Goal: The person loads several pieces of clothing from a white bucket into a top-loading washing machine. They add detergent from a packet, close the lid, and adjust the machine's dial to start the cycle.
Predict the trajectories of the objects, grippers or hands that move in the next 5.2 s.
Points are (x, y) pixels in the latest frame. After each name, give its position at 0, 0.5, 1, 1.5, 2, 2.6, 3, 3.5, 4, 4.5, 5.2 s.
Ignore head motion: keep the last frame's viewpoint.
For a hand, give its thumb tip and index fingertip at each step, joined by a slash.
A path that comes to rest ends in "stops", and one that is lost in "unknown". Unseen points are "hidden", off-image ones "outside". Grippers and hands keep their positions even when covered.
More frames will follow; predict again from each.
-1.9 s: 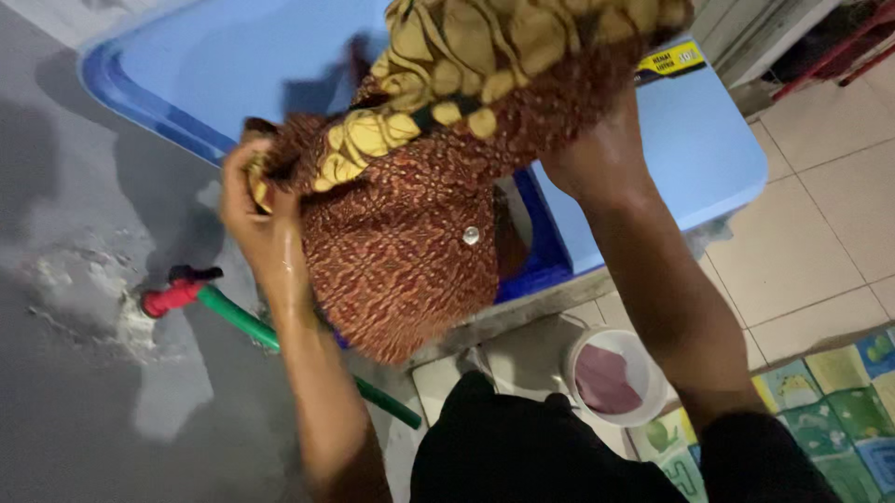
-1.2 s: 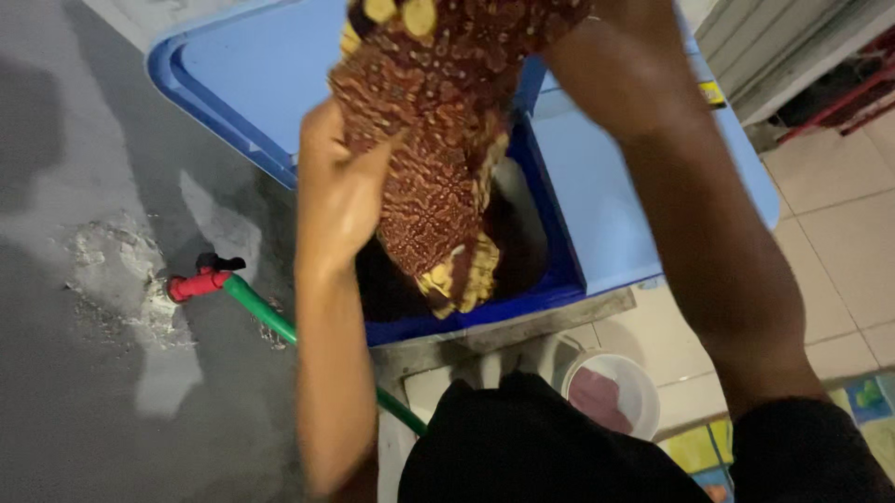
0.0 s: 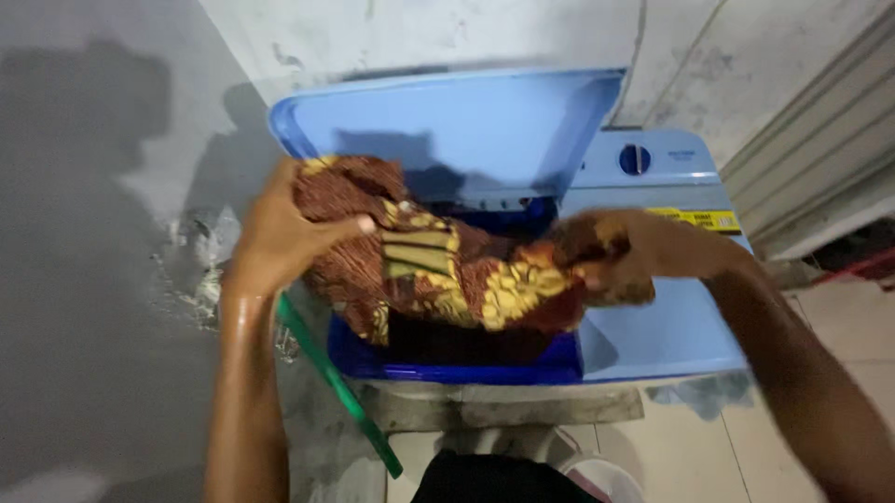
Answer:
brown and yellow batik shirt: (447, 265) (460, 229) (447, 286) (475, 300) stops
pink garment: (597, 439) (597, 439) (597, 439) (597, 439) (597, 439) (597, 439) (597, 439) (597, 439) (807, 457) (744, 471) (732, 480)
left hand: (371, 226)/(317, 156) (313, 144)/(288, 143) (327, 233)/(325, 198) (408, 304)/(387, 297) (545, 289)/(561, 290) (862, 419)/(857, 423) (859, 444)/(846, 455) (822, 439)/(808, 451) (796, 444)/(780, 455) (765, 444)/(748, 455) (758, 426)/(740, 443)
right hand: (589, 286)/(560, 237) (559, 154)/(571, 140) (562, 215)/(545, 203) (551, 307)/(546, 301) (703, 304)/(640, 293) outside outside (704, 495)/(716, 490) (809, 484)/(805, 486) (738, 497)/(763, 502) outside

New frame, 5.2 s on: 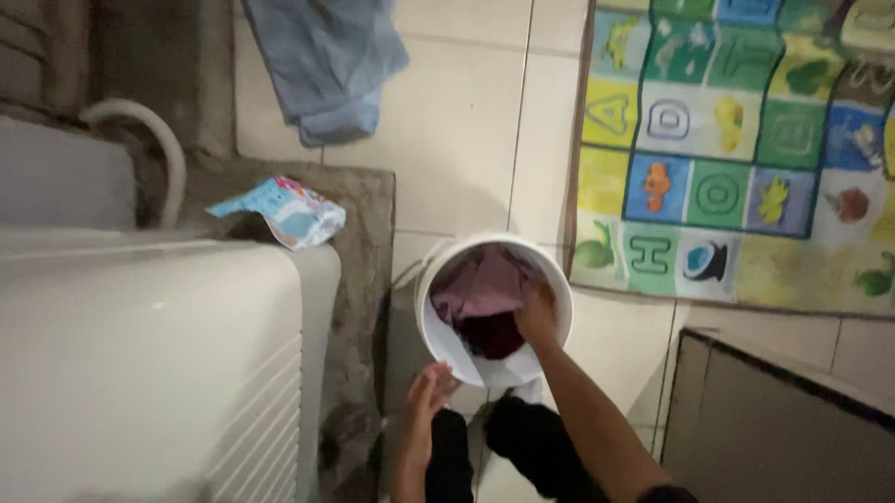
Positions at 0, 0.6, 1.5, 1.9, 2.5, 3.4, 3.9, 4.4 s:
pink garment: (484, 284) (481, 298) (572, 272) (532, 259) (514, 276) (552, 298) (550, 302) (559, 321)
left hand: (427, 366)/(444, 363) (428, 378)/(446, 373) (549, 425)/(529, 394) (503, 370)/(504, 341) (473, 324)/(478, 305) (509, 296)/(507, 273) (514, 293)/(502, 271) (493, 452)/(465, 392)
right hand: (517, 312)/(530, 279) (502, 333)/(513, 332) (621, 394)/(605, 369) (596, 363)/(575, 342) (591, 297)/(591, 290) (477, 251)/(487, 244) (475, 270)/(480, 271) (520, 429)/(523, 427)

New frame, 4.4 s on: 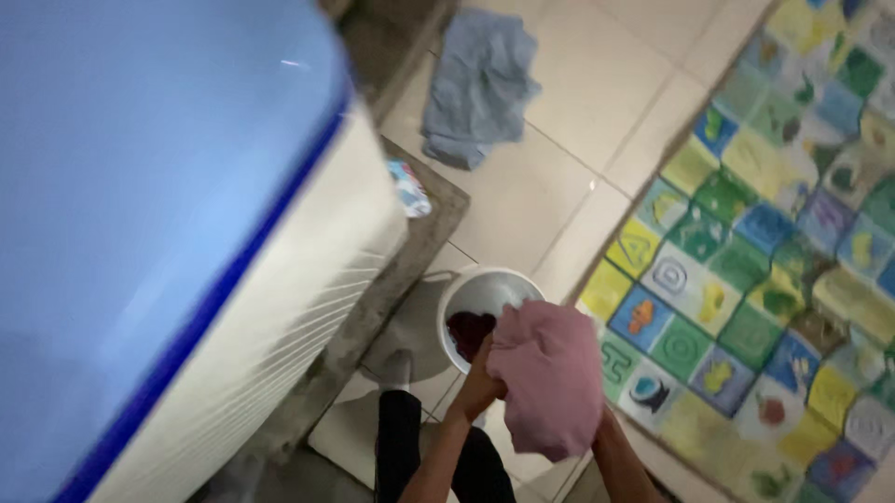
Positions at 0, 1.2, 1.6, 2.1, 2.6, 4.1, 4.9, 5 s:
pink garment: (548, 374) (103, 353) (59, 424) (87, 361) (35, 346) outside outside outside
right hand: (535, 384)/(536, 386) outside outside unknown

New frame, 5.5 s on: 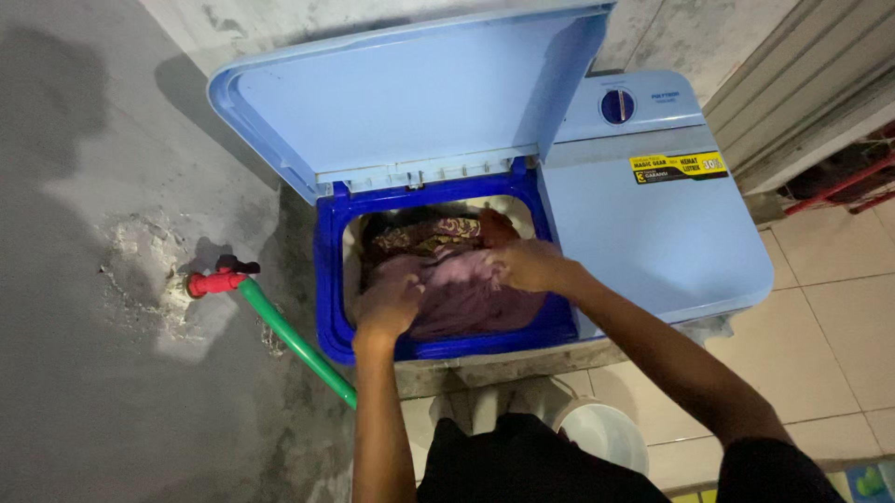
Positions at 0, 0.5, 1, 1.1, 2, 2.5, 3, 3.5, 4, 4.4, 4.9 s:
pink garment: (459, 293) (597, 283) stops
maroon garment: hidden (653, 435) (653, 435) (653, 435) (653, 435) (679, 446) (737, 430) (769, 455) (729, 314) (547, 265) (543, 237)
left hand: (420, 289)/(415, 284) (475, 235)/(487, 235) (783, 287)/(792, 304) (800, 316)/(798, 337) (718, 409)/(709, 418) (709, 402)/(702, 414) (750, 383)/(749, 399) (801, 383)/(795, 401) (729, 268)/(724, 275) (614, 226)/(600, 198) (553, 238)/(555, 205)
right hand: (495, 283)/(490, 269) (539, 241)/(517, 244) outside/(890, 353) outside (696, 445)/(710, 446) (722, 451)/(721, 451) (851, 422)/(838, 420) outside/(885, 430) outside (634, 242)/(632, 203) (633, 189)/(595, 179)

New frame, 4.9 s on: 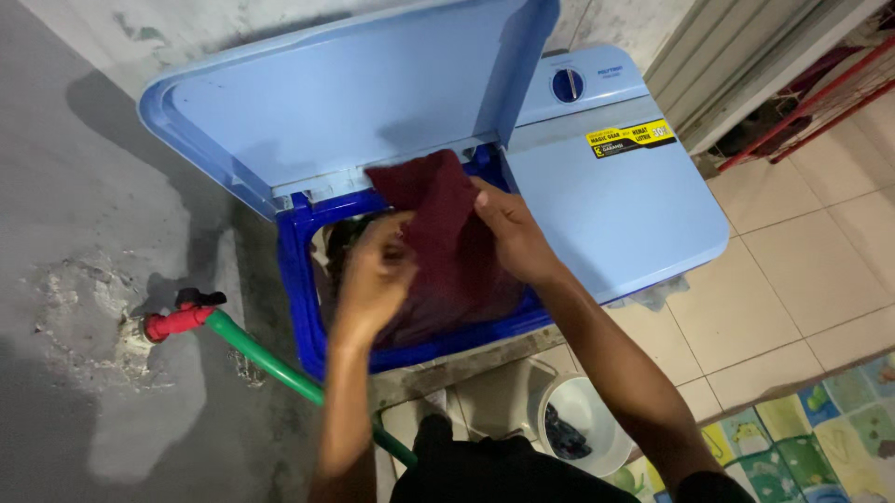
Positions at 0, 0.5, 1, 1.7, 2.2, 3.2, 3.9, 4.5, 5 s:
maroon garment: (447, 231) (496, 187) (421, 263) (431, 224) (393, 212) (444, 240) stops
left hand: (411, 253)/(408, 215) (354, 244)/(347, 247) (391, 187)/(385, 186) (326, 213)/(287, 181) (286, 227)/(281, 197) (472, 300)/(452, 276) (748, 307)/(752, 317) (679, 334)/(673, 345) (660, 343)/(653, 355)
right hand: (476, 192)/(441, 183) (577, 111)/(542, 110) (434, 267)/(429, 212) (518, 119)/(511, 111) (477, 152)/(461, 142) (509, 280)/(501, 262) (865, 384)/(831, 358) (692, 394)/(678, 392) (594, 411)/(594, 417)

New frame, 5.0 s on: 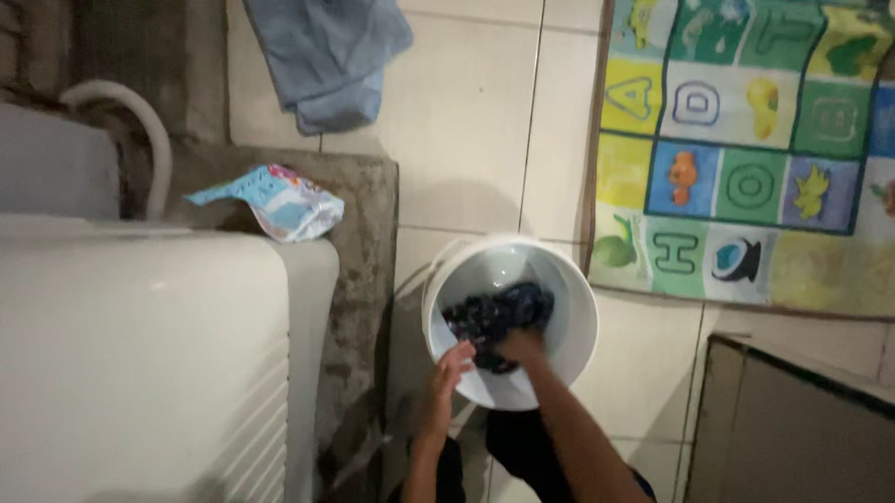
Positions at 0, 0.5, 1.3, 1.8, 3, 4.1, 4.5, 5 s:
blue-grey floral garment: (498, 321) (513, 332) (564, 380) outside outside outside hidden hidden
left hand: (448, 356)/(464, 341) (448, 355)/(471, 345) outside unknown
right hand: (495, 341)/(502, 334) (517, 365)/(522, 352) outside unknown

